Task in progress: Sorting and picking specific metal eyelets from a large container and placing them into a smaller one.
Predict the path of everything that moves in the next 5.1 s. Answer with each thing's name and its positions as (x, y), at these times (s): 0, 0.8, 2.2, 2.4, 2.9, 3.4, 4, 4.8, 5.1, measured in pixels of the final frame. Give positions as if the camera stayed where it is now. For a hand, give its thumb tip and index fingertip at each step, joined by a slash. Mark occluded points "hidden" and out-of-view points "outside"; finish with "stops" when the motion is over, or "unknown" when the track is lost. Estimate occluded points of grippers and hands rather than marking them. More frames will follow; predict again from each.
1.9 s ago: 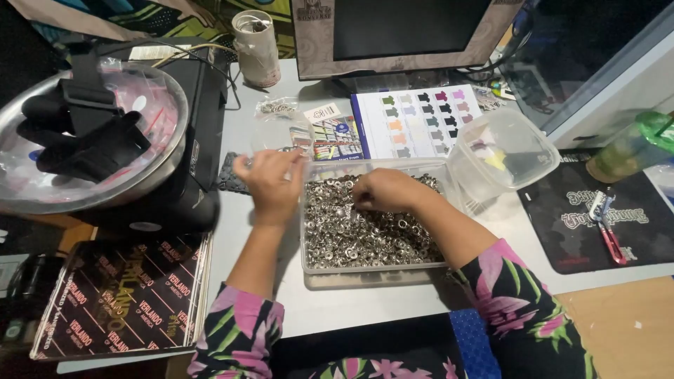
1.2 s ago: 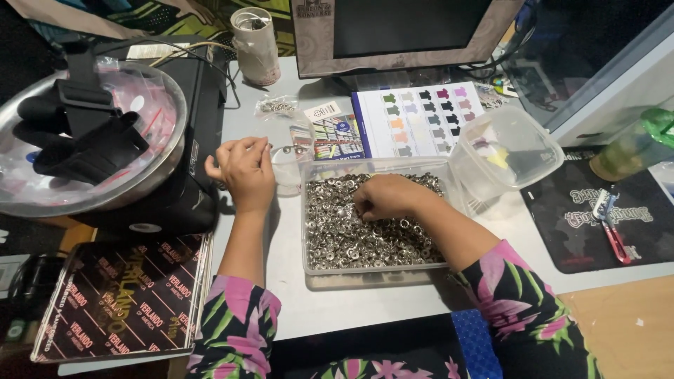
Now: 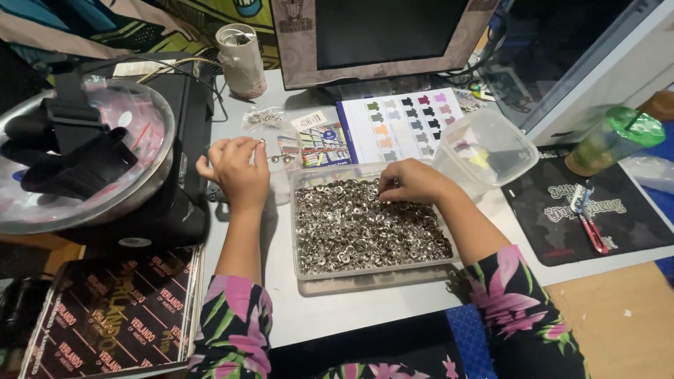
small silver metal eyelet: hidden hidden (352, 189) (343, 190) (341, 195) (279, 157) (254, 155) hidden hidden
left hand: (263, 143)/(261, 146) (343, 188)/(338, 180) (318, 176)/(316, 179) (336, 197)/(333, 187) (338, 200)/(338, 199) (278, 164)/(277, 164) (248, 161)/(251, 159) (331, 187)/(330, 185) (344, 204)/(336, 192)
right hand: (379, 199)/(381, 194) (344, 181)/(340, 182) (355, 193)/(351, 193) (349, 195)/(348, 195) (343, 196)/(339, 194) (364, 197)/(361, 197) (364, 214)/(366, 207) (358, 196)/(356, 195) (345, 191)/(345, 195)

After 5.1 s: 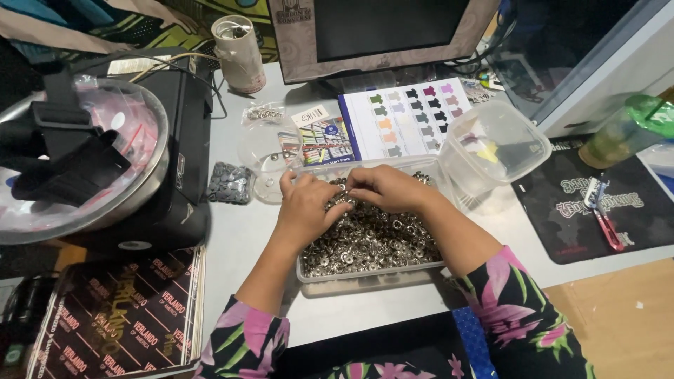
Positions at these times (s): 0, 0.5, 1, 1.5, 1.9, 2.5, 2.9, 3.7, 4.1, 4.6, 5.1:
small silver metal eyelet: (348, 191) (348, 189) (344, 194) (344, 193) (343, 192) (344, 191) (339, 188) hidden hidden (265, 156) (271, 159)
left hand: (349, 204)/(340, 192) (339, 196)/(338, 199) (340, 197)/(341, 195) (345, 197)/(342, 195) (340, 197)/(340, 195) (342, 201)/(341, 196) (333, 195)/(336, 190) (356, 247)/(357, 237) (352, 220)/(351, 218) (262, 158)/(262, 159) (269, 162)/(269, 166)
right hand: (349, 191)/(349, 196) (351, 188)/(349, 193) (347, 193)/(345, 193) (345, 191)/(341, 190) (345, 193)/(338, 188) (344, 199)/(334, 189) (351, 207)/(343, 204) (373, 205)/(372, 204) (367, 208)/(362, 209) (366, 249)/(362, 237) (358, 219)/(353, 214)

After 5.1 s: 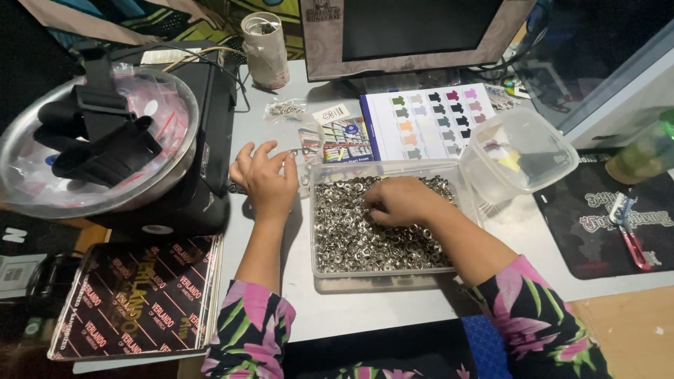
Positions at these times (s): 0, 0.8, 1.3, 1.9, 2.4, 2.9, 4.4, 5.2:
small silver metal eyelet: hidden hidden (353, 193) (516, 141) (494, 154) hidden hidden hidden
left hand: (289, 156)/(289, 160) (347, 191)/(346, 194) (346, 196)/(348, 202) (335, 206)/(340, 214) (348, 210)/(345, 214) (372, 200)/(369, 202) (350, 235)/(365, 223) (367, 227)/(375, 215)
right hand: (374, 217)/(369, 213) (350, 207)/(351, 208) (365, 205)/(365, 205) (524, 146)/(518, 140) (499, 160)/(496, 156) (429, 176)/(425, 174) (413, 232)/(390, 215) (407, 208)/(401, 207)

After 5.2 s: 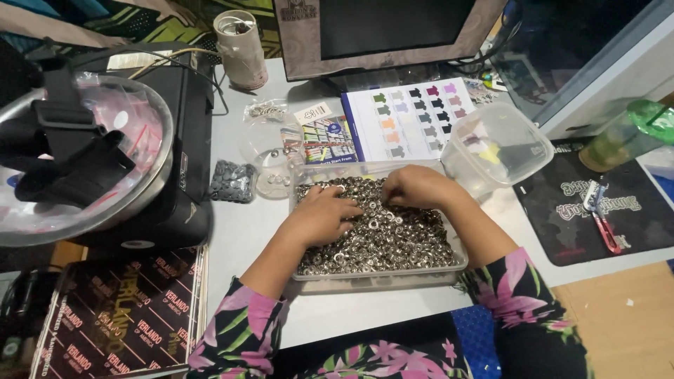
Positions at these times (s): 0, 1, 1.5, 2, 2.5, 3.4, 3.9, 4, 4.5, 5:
left hand: (351, 227)/(359, 214) (342, 218)/(355, 209) (348, 237)/(357, 226) (353, 246)/(360, 243) (337, 222)/(346, 226) (345, 235)/(364, 236) (336, 225)/(367, 222) (342, 230)/(353, 235) (342, 225)/(358, 225) (353, 236)/(350, 240)
right hand: (390, 204)/(385, 204) (392, 211)/(389, 209) (396, 257)/(384, 249) (389, 213)/(388, 211) (400, 218)/(401, 224) (405, 218)/(400, 234) (402, 221)/(391, 235) (403, 218)/(398, 239) (394, 210)/(386, 215) (407, 222)/(400, 233)

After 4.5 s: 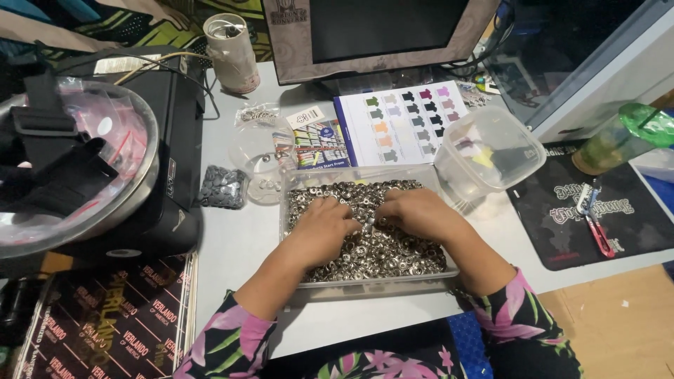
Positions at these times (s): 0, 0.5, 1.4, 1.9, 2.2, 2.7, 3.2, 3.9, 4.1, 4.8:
left hand: (336, 232)/(353, 232) (348, 243)/(345, 247) (336, 233)/(337, 239) (333, 232)/(337, 236) (344, 259)/(340, 239) (328, 249)/(326, 242) (347, 256)/(355, 244) (329, 233)/(338, 232) (345, 268)/(352, 246) (330, 228)/(332, 230)
right hand: (389, 216)/(380, 221) (402, 229)/(395, 240) (378, 222)/(376, 225) (366, 221)/(365, 226) (380, 230)/(377, 227) (393, 245)/(390, 247) (380, 230)/(368, 235) (388, 235)/(381, 239) (387, 257)/(376, 264) (390, 231)/(386, 228)

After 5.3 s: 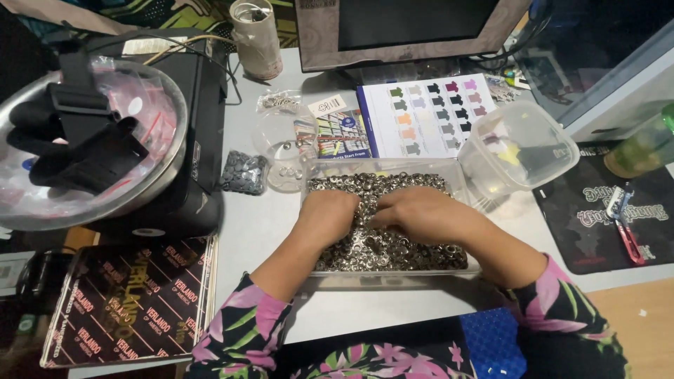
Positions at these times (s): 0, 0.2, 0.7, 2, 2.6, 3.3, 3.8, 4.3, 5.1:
small silver metal eyelet: hidden hidden hidden hidden (392, 211) (386, 212) (486, 148) (481, 149) hidden
left hand: (345, 210)/(350, 212) (340, 203)/(341, 199) (333, 182)/(340, 178) (334, 213)/(335, 219) (333, 222)/(332, 226) (382, 217)/(388, 214) (314, 205)/(314, 220) (343, 207)/(350, 199) (341, 214)/(339, 214)
right hand: (388, 230)/(378, 230) (355, 233)/(345, 226) (361, 241)/(320, 254) (401, 223)/(396, 216) (395, 220)/(394, 215) (389, 219)/(384, 214) (489, 148)/(486, 149) (481, 149)/(491, 155) (417, 180)/(419, 180)

